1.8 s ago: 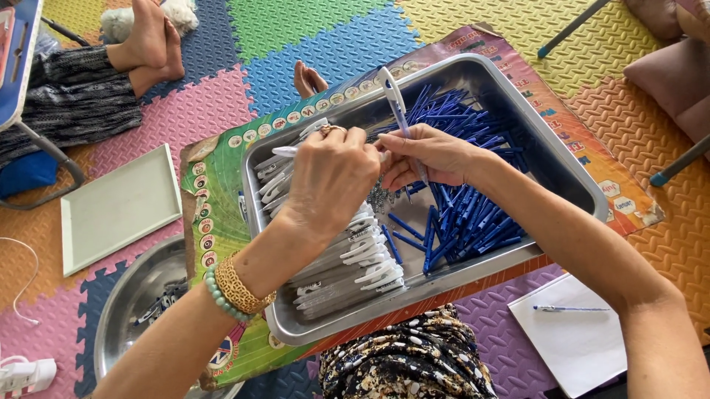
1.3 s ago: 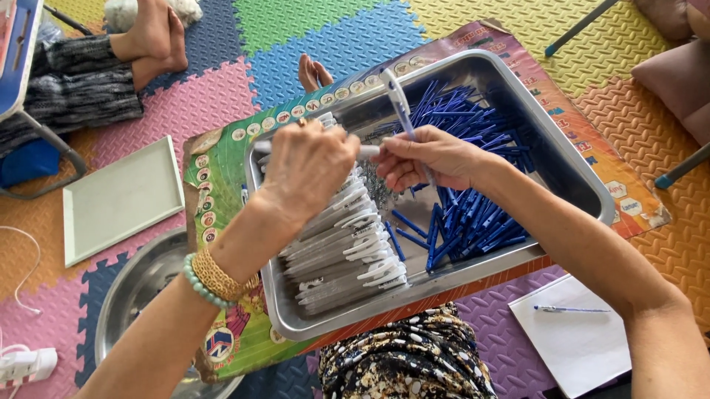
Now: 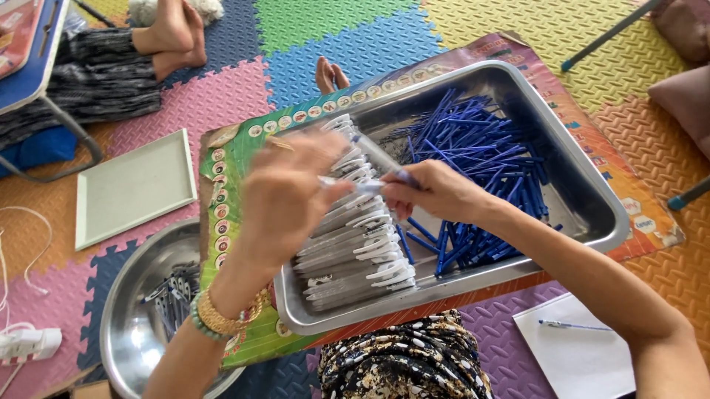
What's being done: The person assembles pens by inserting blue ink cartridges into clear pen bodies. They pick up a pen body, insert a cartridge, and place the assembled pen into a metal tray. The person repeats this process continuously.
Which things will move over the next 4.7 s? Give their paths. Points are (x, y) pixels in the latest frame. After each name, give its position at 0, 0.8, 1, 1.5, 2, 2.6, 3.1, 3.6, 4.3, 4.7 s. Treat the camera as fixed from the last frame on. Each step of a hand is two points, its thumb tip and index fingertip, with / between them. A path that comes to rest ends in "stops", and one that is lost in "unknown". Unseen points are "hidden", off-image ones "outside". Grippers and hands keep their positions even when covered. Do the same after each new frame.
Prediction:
white and blue retractable pen: (379, 157) (382, 157) (384, 160) (319, 196) (426, 158) (482, 131) (481, 137) (466, 154) (492, 137) (498, 131)
clear pen barrel with white clip: (327, 183) (179, 239) (194, 240) (198, 230) (280, 159) (327, 167) (319, 185) hidden hidden hidden
thin blue ink refill: hidden hidden hidden (261, 237) (366, 161) hidden hidden (437, 153) hidden hidden
left hand: (350, 188)/(344, 141) (185, 233)/(193, 228) (201, 237)/(207, 232) (180, 232)/(188, 221) (285, 157)/(288, 148) (336, 175)/(339, 165) (311, 201)/(304, 181) (325, 186)/(316, 172) (392, 178)/(388, 162) (296, 161)/(298, 146)
right hand: (384, 192)/(386, 206) (365, 184)/(352, 188) (367, 186)/(355, 191) (321, 216)/(314, 213) (429, 164)/(424, 160) (497, 124)/(484, 119) (495, 135)/(479, 128) (483, 143)/(463, 137) (508, 131)/(492, 124) (511, 136)/(505, 112)

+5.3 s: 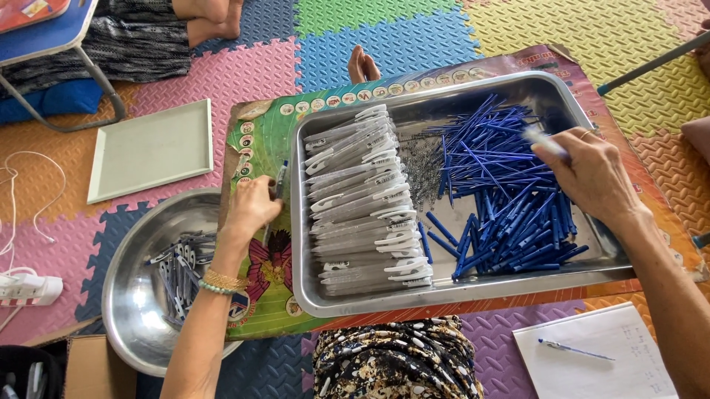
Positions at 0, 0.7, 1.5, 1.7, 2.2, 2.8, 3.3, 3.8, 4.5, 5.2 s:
white and blue retractable pen: (550, 146) (478, 190) (466, 185) (445, 199) (442, 157) (550, 94) (450, 143) (496, 126) (490, 143) (530, 117)
clear pen barrel with white clip: (275, 197) (368, 203) (380, 206) (382, 209) (394, 207) (373, 217) (392, 157) (363, 126) (364, 161) hidden
left hand: (274, 208)/(273, 202) (373, 206)/(380, 181) (380, 211)/(385, 178) (380, 212)/(383, 182) (393, 211)/(401, 188) (378, 218)/(387, 192) (408, 171)/(418, 176) (374, 142)/(380, 143) (390, 161)/(393, 147) (338, 142)/(346, 123)
right hand: (539, 150)/(548, 147) (396, 193)/(398, 184) (393, 187)/(403, 184) (390, 187)/(395, 188) (435, 159)/(426, 134) (517, 114)/(513, 138) (437, 158)/(420, 171) (475, 155)/(471, 159) (478, 160)/(476, 158) (530, 132)/(533, 114)

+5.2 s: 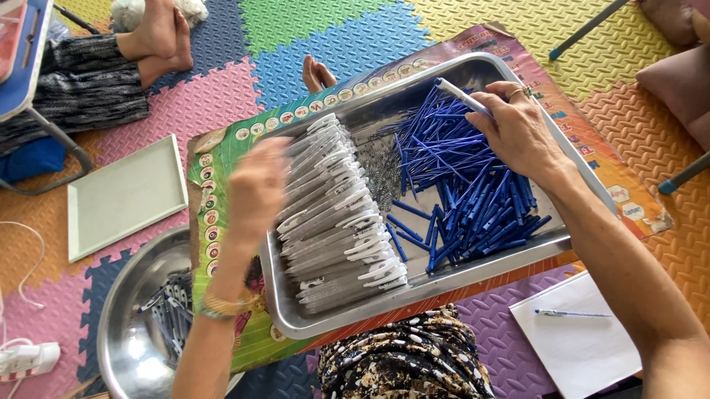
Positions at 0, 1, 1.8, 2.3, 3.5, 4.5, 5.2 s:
white and blue retractable pen: (468, 101) (462, 111) (338, 203) (331, 175) (386, 176) (365, 142) (462, 106)
clear pen barrel with white clip: hidden (245, 232) (280, 261) (326, 239) (324, 234) (342, 251) (341, 188)
left hand: (287, 162)/(289, 142) (249, 251)/(240, 227) (296, 269)/(278, 269) (334, 245)/(317, 202) (327, 234)/(326, 202) (348, 250)/(356, 216) (364, 197)/(367, 197)
right hand: (471, 116)/(471, 97) (464, 127)/(469, 122) (325, 199)/(310, 238) (321, 201)/(325, 214) (327, 214)/(331, 206) (352, 176)/(367, 186) (480, 118)/(491, 117)

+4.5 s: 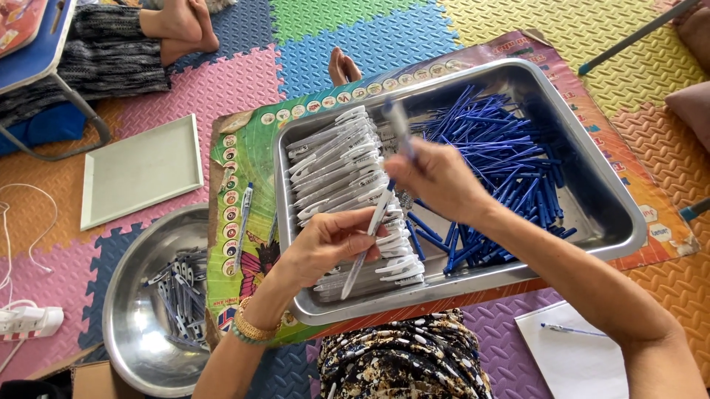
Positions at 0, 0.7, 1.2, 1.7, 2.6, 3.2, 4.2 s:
white and blue retractable pen: (403, 135) (496, 110) (491, 110) (419, 193) (469, 144) (391, 170) (446, 171)
clear pen barrel with white clip: (367, 242) (369, 180) (355, 162) (338, 186) hidden hidden hidden
clear pen barrel with white clip: (243, 226) (243, 226) (243, 226) (243, 226) (230, 216) (297, 201) (357, 223)
left hand: (373, 242)/(384, 209) (391, 191)/(394, 191) (343, 174)/(360, 173) (338, 194)/(341, 180) (243, 226)/(238, 217) (315, 205)/(309, 192) (362, 220)/(368, 188)
right hand: (387, 168)/(399, 180) (513, 124)/(525, 125) (490, 121)/(497, 111) (434, 197)/(434, 187) (477, 146)/(469, 134) (368, 200)/(360, 209) (373, 198)/(380, 188)

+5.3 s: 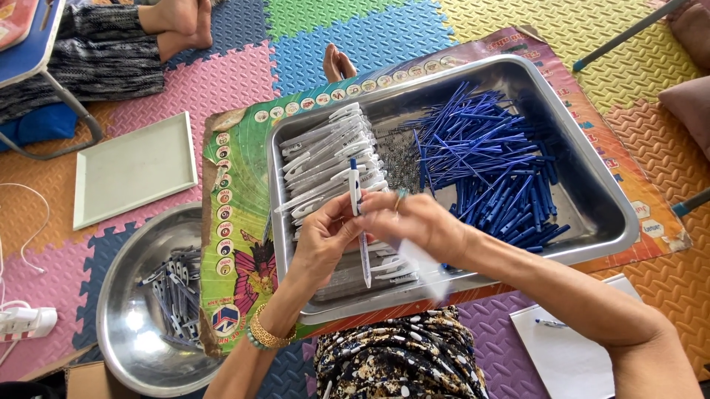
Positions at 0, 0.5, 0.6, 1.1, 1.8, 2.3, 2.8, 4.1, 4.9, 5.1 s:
white and blue retractable pen: (416, 257) (437, 140) (427, 112) (509, 51) (514, 61) (434, 110) (338, 194) (460, 162) (489, 81) (566, 41)
clear pen barrel with white clip: (361, 222) (375, 234) (376, 234) (349, 189) (335, 193) hidden hidden hidden hidden hidden
clear pen barrel with white clip: hidden hidden hidden hidden hidden hidden (261, 199) (376, 201) (390, 216) (367, 201)
left hand: (366, 214)/(366, 188) (384, 230)/(391, 197) (388, 233)/(393, 196) (360, 185)/(361, 187) (341, 202)/(350, 179) (262, 215)/(256, 197) (263, 222)/(258, 216) (390, 201)/(384, 168) (402, 216)/(408, 186) (374, 208)/(380, 185)
right hand: (366, 217)/(369, 219) (389, 171)/(388, 176) (402, 153)/(405, 168) (489, 82)/(492, 98) (515, 81)/(518, 84) (438, 135)/(440, 140) (360, 186)/(347, 181) (391, 179)/(396, 172) (449, 115)/(441, 135) (520, 69)/(507, 85)

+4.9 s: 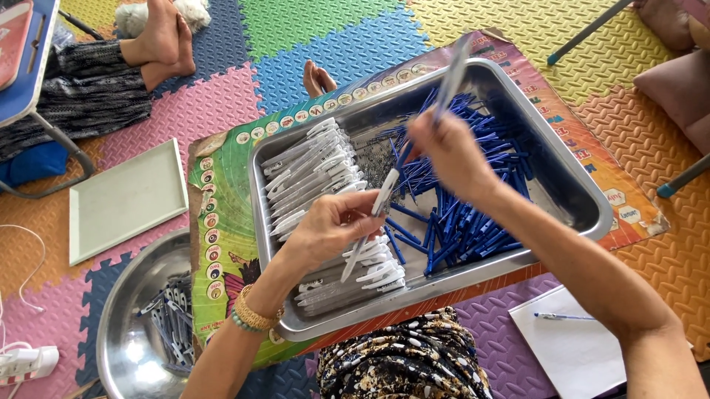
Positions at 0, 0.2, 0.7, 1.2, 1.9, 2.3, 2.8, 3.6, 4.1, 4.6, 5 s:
white and blue retractable pen: (449, 86) (519, 42) (527, 36) (385, 166) (385, 170) (442, 146) (459, 139) (595, 144) (521, 72) (309, 76) (313, 85)
rectangular steel tray of pen parts: (425, 201) (425, 201) (425, 201) (425, 201) (425, 201) (425, 201) (425, 201) (420, 188) (324, 150) (186, 154) (181, 156)
clear pen barrel with white clip: (369, 225) (347, 212) (302, 183) (321, 209) hidden hidden hidden hidden hidden hidden hidden
left hand: (381, 224)/(385, 194) (354, 218)/(358, 195) (320, 173)/(315, 174) (330, 234)/(336, 219) (366, 162)/(372, 159) (283, 166)/(292, 145) (258, 214)/(243, 200) (274, 242)/(271, 253) (179, 210)/(167, 205) (77, 229)/(89, 220) (39, 230)/(74, 219)
right hand: (416, 122)/(410, 142) (479, 72)/(470, 88) (505, 61)/(493, 73) (394, 168)/(387, 155) (408, 159)/(400, 152) (455, 134)/(444, 111) (457, 131)/(458, 118) (556, 170)/(575, 184) (477, 129)/(480, 127) (289, 125)/(293, 118) (292, 129)/(297, 123)

